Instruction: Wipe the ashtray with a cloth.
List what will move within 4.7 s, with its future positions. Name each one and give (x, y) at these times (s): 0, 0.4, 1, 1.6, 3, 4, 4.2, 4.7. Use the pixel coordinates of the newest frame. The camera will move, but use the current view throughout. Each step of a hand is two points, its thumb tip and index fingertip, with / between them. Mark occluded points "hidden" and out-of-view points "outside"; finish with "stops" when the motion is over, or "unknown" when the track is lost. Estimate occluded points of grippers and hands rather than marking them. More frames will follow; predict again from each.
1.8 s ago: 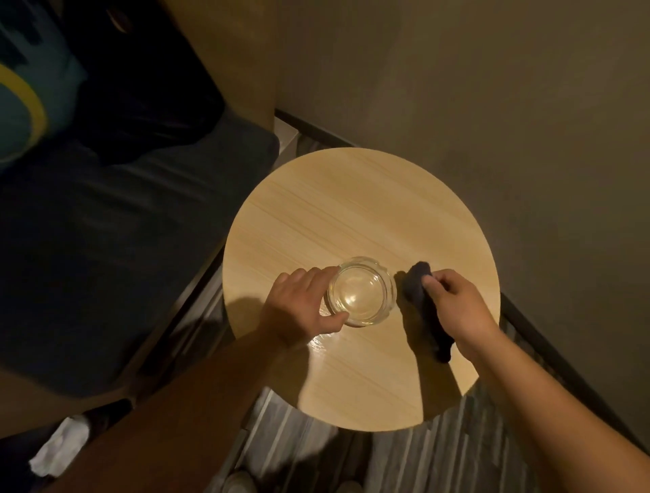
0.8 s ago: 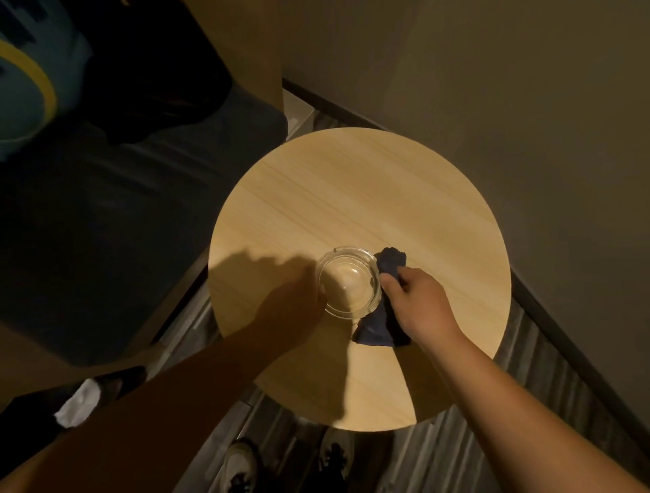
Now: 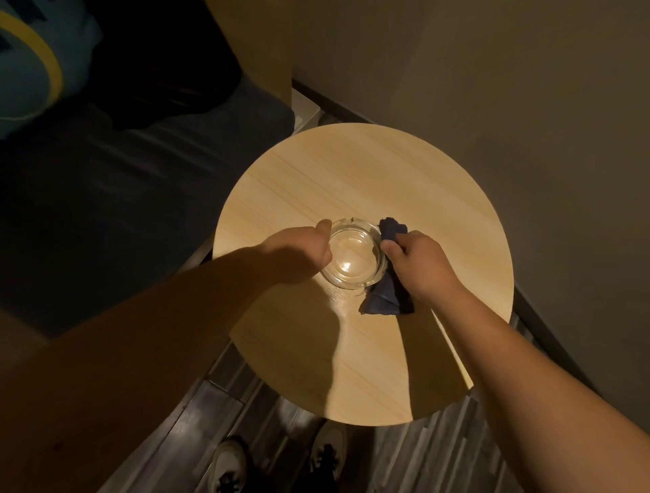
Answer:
clear glass ashtray: (353, 254) (358, 281) (353, 283) (351, 281) (344, 294) (338, 292) (334, 286) (342, 292)
dark blue cloth: (390, 274) (384, 243) (388, 294) (385, 292) (356, 245) (361, 250) (368, 259) (352, 244)
left hand: (315, 253)/(316, 242) (341, 256)/(344, 248) (323, 274)/(314, 263) (328, 276)/(317, 271) (320, 273)/(311, 273) (323, 264)/(308, 267) (311, 273)/(301, 280) (329, 268)/(318, 259)
right hand: (386, 239)/(394, 264) (373, 242)/(381, 262) (380, 258)/(384, 276) (382, 258)/(384, 273) (352, 251)/(352, 263) (356, 256)/(356, 263) (363, 257)/(362, 265) (348, 251)/(346, 260)

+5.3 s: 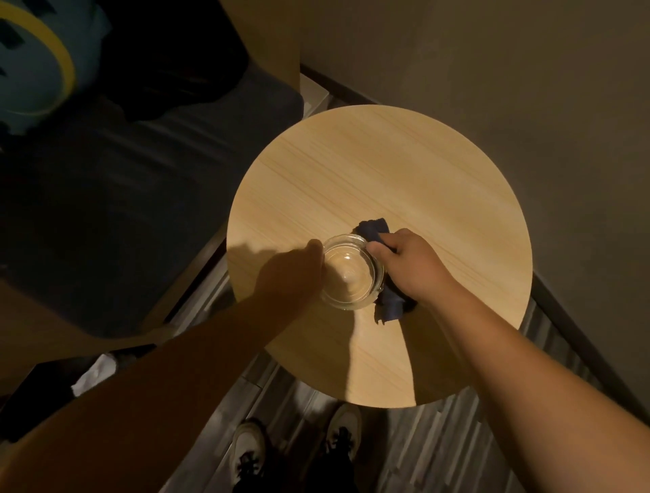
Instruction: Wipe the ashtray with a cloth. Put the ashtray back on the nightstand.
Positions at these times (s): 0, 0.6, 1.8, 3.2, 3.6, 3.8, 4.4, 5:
clear glass ashtray: (349, 271) (345, 274) (342, 277) stops
dark blue cloth: (387, 276) (382, 285) (376, 268) (456, 315) (452, 318) (452, 317) (461, 322) (461, 322)
left hand: (327, 258)/(315, 251) (320, 256)/(312, 261) (322, 261)/(310, 255) (414, 329)/(421, 317) (409, 357)/(413, 311) (415, 363)/(416, 311) (375, 335)/(361, 306) (336, 311)/(312, 255)
right hand: (369, 241)/(368, 260) (373, 247)/(370, 256) (354, 241)/(353, 250) (475, 356)/(471, 340) (466, 358)/(466, 336) (460, 368)/(465, 337) (387, 332)/(403, 294) (338, 311)/(363, 250)

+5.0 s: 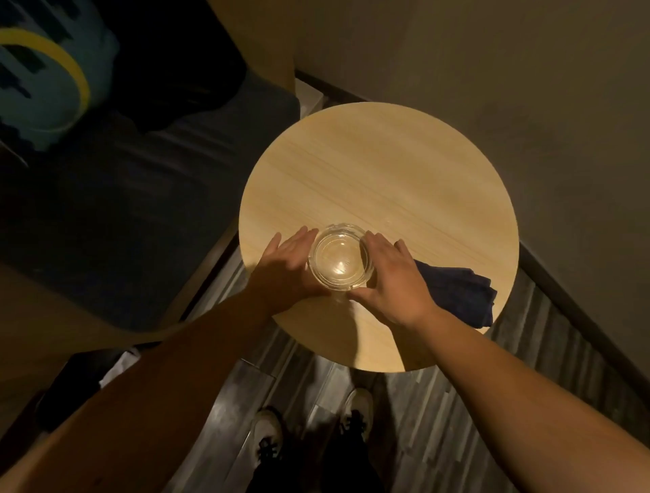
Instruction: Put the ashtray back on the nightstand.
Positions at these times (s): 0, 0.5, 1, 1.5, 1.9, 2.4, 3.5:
clear glass ashtray: (341, 258) (249, 258) outside outside outside outside outside
left hand: (341, 286)/(317, 240) (255, 297)/(219, 228) outside outside outside outside outside
right hand: (343, 288)/(362, 233) (261, 296)/(266, 213) outside outside outside outside outside

